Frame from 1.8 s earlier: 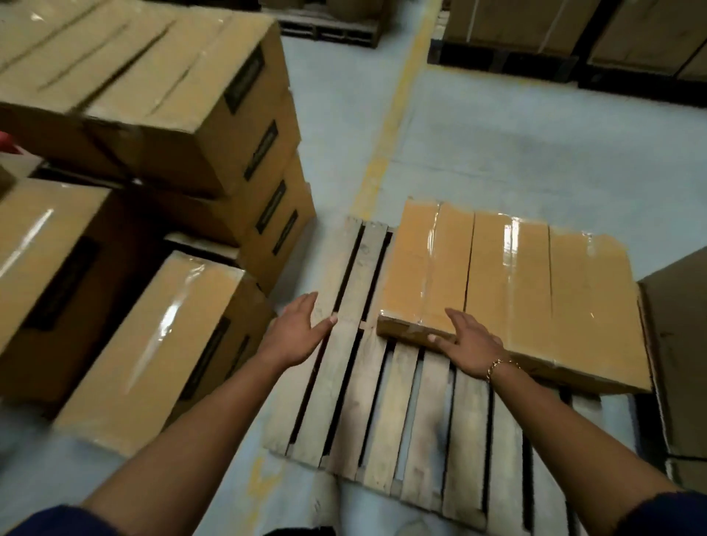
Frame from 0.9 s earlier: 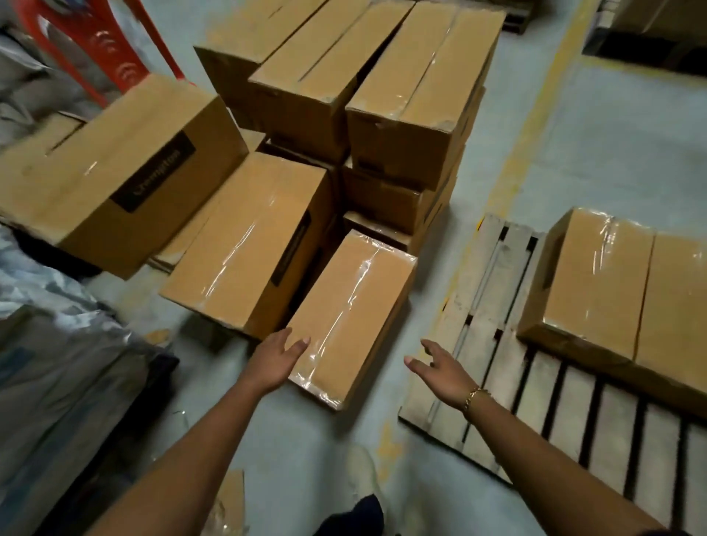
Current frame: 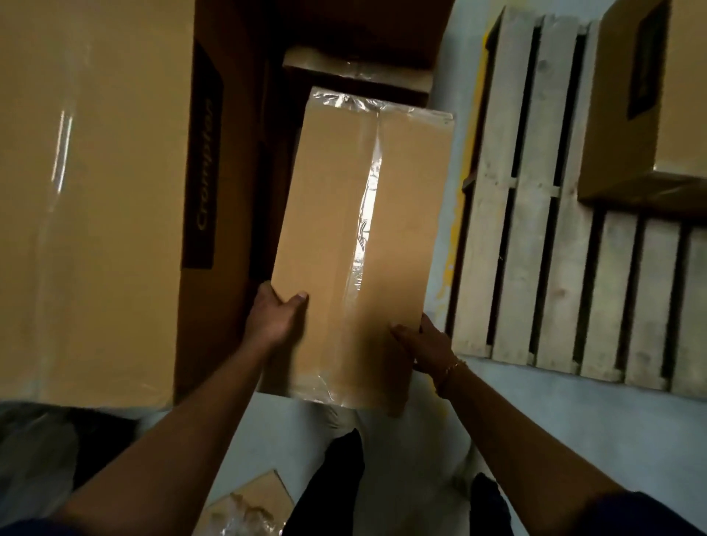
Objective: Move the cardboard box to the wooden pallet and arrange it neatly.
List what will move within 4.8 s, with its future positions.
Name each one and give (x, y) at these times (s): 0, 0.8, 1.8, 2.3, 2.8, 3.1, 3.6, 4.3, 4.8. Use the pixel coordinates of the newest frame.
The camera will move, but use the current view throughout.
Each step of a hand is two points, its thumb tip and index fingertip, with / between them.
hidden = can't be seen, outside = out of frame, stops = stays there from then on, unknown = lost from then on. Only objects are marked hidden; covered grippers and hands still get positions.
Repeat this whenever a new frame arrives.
taped brown cardboard box: (359, 249) (580, 259) (591, 156) (584, 143) (596, 140) (598, 128) (608, 100) (605, 98) (605, 93)
left hand: (302, 292)/(279, 283) (545, 314)/(494, 287) (555, 175)/(533, 160) (564, 182)/(525, 136) (526, 236)/(537, 159) (528, 217)/(538, 145) (533, 183)/(541, 122) (530, 180)/(539, 130) (528, 172)/(538, 125)
right hand: (394, 325)/(403, 315) (706, 296)/(702, 262) (649, 190)/(653, 178) (640, 183)/(660, 170) (606, 248)/(648, 184) (609, 229)/(671, 171) (622, 196)/(670, 157) (625, 198)/(645, 168) (631, 192)/(646, 164)

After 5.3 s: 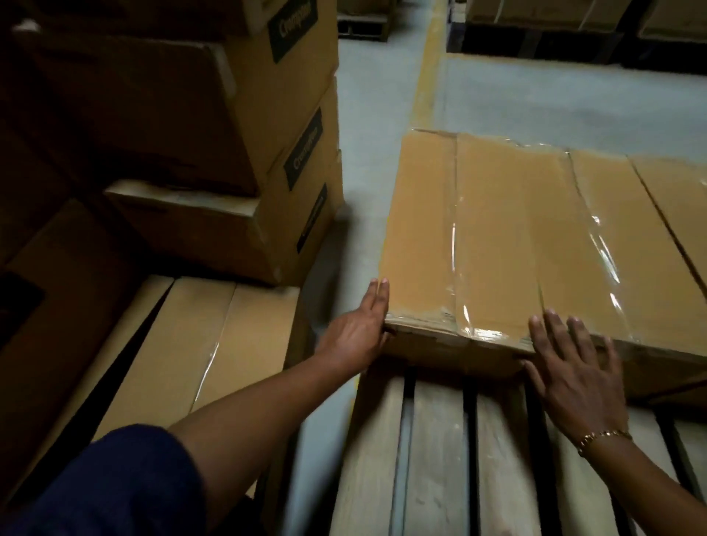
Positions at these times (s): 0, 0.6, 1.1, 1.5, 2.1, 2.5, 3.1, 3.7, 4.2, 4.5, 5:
taped brown cardboard box: (458, 243) (442, 238) (443, 237) (448, 239) (434, 235) (446, 231) (449, 233) (426, 226) stops
creased brown cardboard box: (204, 370) (204, 370) (204, 370) (204, 370) (204, 370) (204, 370) (204, 370) (204, 370) (154, 459) (149, 464) outside
left hand: (386, 331)/(384, 278) (400, 325)/(375, 264) (349, 296)/(367, 308) (364, 323)/(374, 331) (353, 307)/(362, 314) (395, 278)/(381, 263) (401, 281)/(389, 271) (259, 306)/(256, 304) (127, 431)/(94, 421) (122, 442)/(94, 433) outside
right hand: (528, 364)/(538, 325) (515, 333)/(527, 301) (502, 328)/(526, 289) (517, 332)/(532, 297) (502, 328)/(520, 295) (523, 331)/(559, 290) (532, 336)/(561, 302) (340, 363)/(342, 327) (219, 429)/(267, 413) (223, 432)/(266, 422) outside/(281, 515)

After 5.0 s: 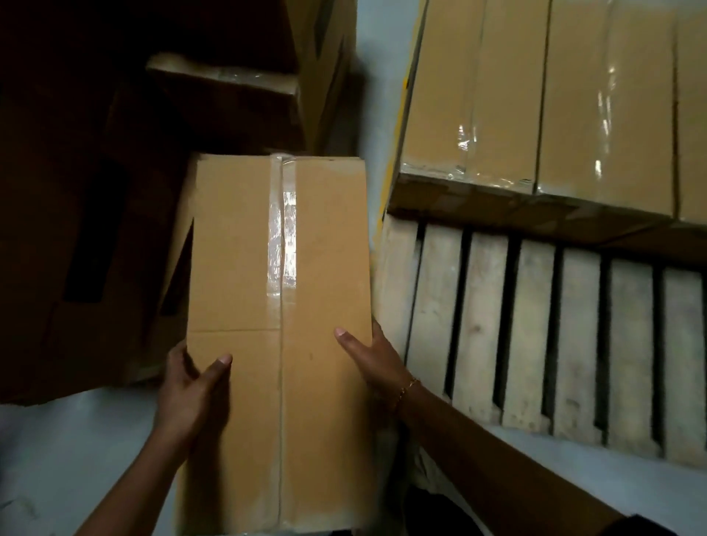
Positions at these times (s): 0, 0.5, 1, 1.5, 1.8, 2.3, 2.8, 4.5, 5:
creased brown cardboard box: (279, 343) (423, 433) outside outside outside outside outside hidden hidden
left hand: (226, 357)/(198, 338) (352, 457)/(321, 414) outside outside outside outside outside unknown
right hand: (334, 327)/(355, 313) (506, 447)/(508, 408) outside outside outside outside outside unknown

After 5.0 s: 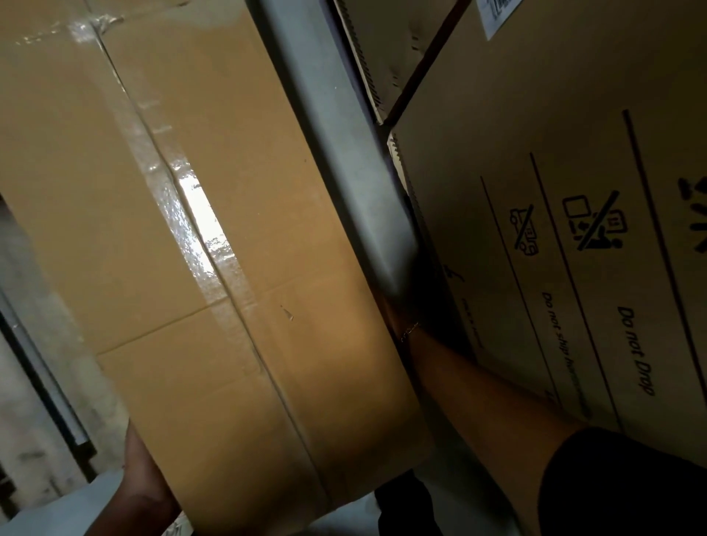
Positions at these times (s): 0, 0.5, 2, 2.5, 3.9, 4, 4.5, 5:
creased brown cardboard box: hidden (249, 294) (291, 243) (309, 247) stops

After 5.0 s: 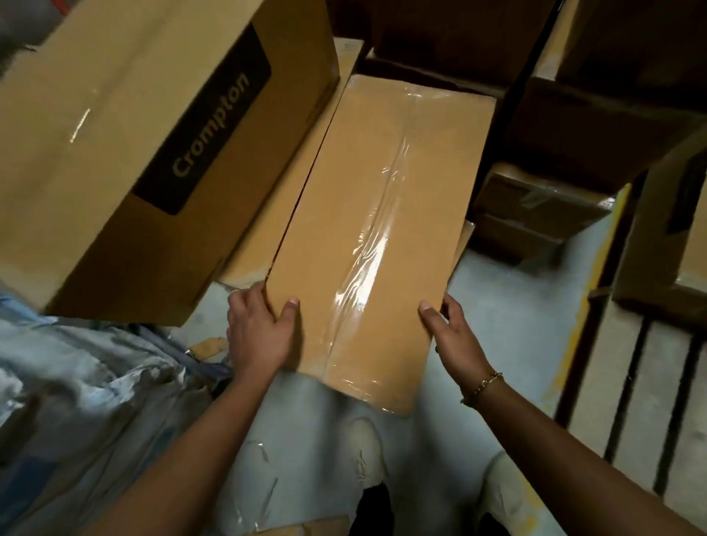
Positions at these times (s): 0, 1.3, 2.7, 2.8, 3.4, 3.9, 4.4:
brown Crompton box with wrinkled tape: (378, 238) (669, 451) outside outside outside outside outside
left hand: (292, 298)/(262, 285) (610, 487)/(562, 441) outside outside outside outside outside
right hand: (423, 300)/(438, 288) outside outside outside outside outside outside

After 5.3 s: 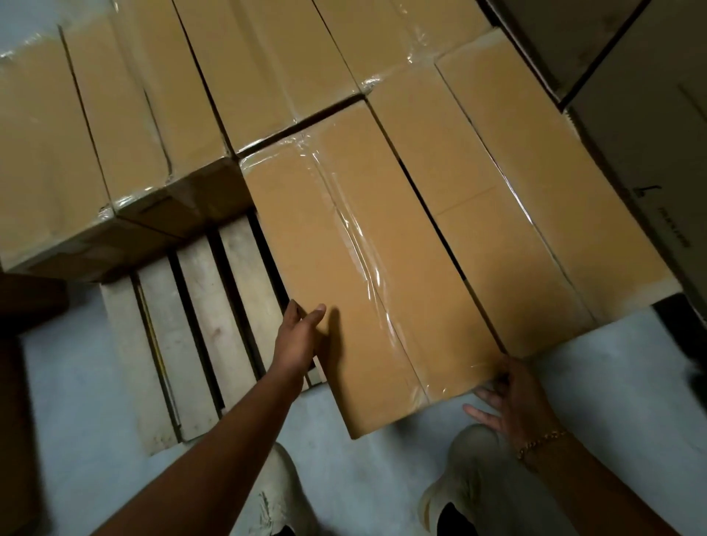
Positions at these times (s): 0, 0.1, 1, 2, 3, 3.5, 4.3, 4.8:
brown Crompton box with wrinkled tape: (365, 265) (365, 264) (357, 247) (360, 245) (330, 264) (330, 264) hidden hidden
left hand: (320, 305)/(313, 294) (318, 300)/(311, 293) (348, 372)/(331, 363) (351, 366)/(337, 357) (152, 383)/(150, 346) outside outside outside
right hand: (490, 361)/(486, 361) (487, 356)/(483, 356) (512, 334)/(510, 343) (504, 337)/(497, 344) (324, 416)/(370, 380) (38, 507)/(97, 423) outside outside

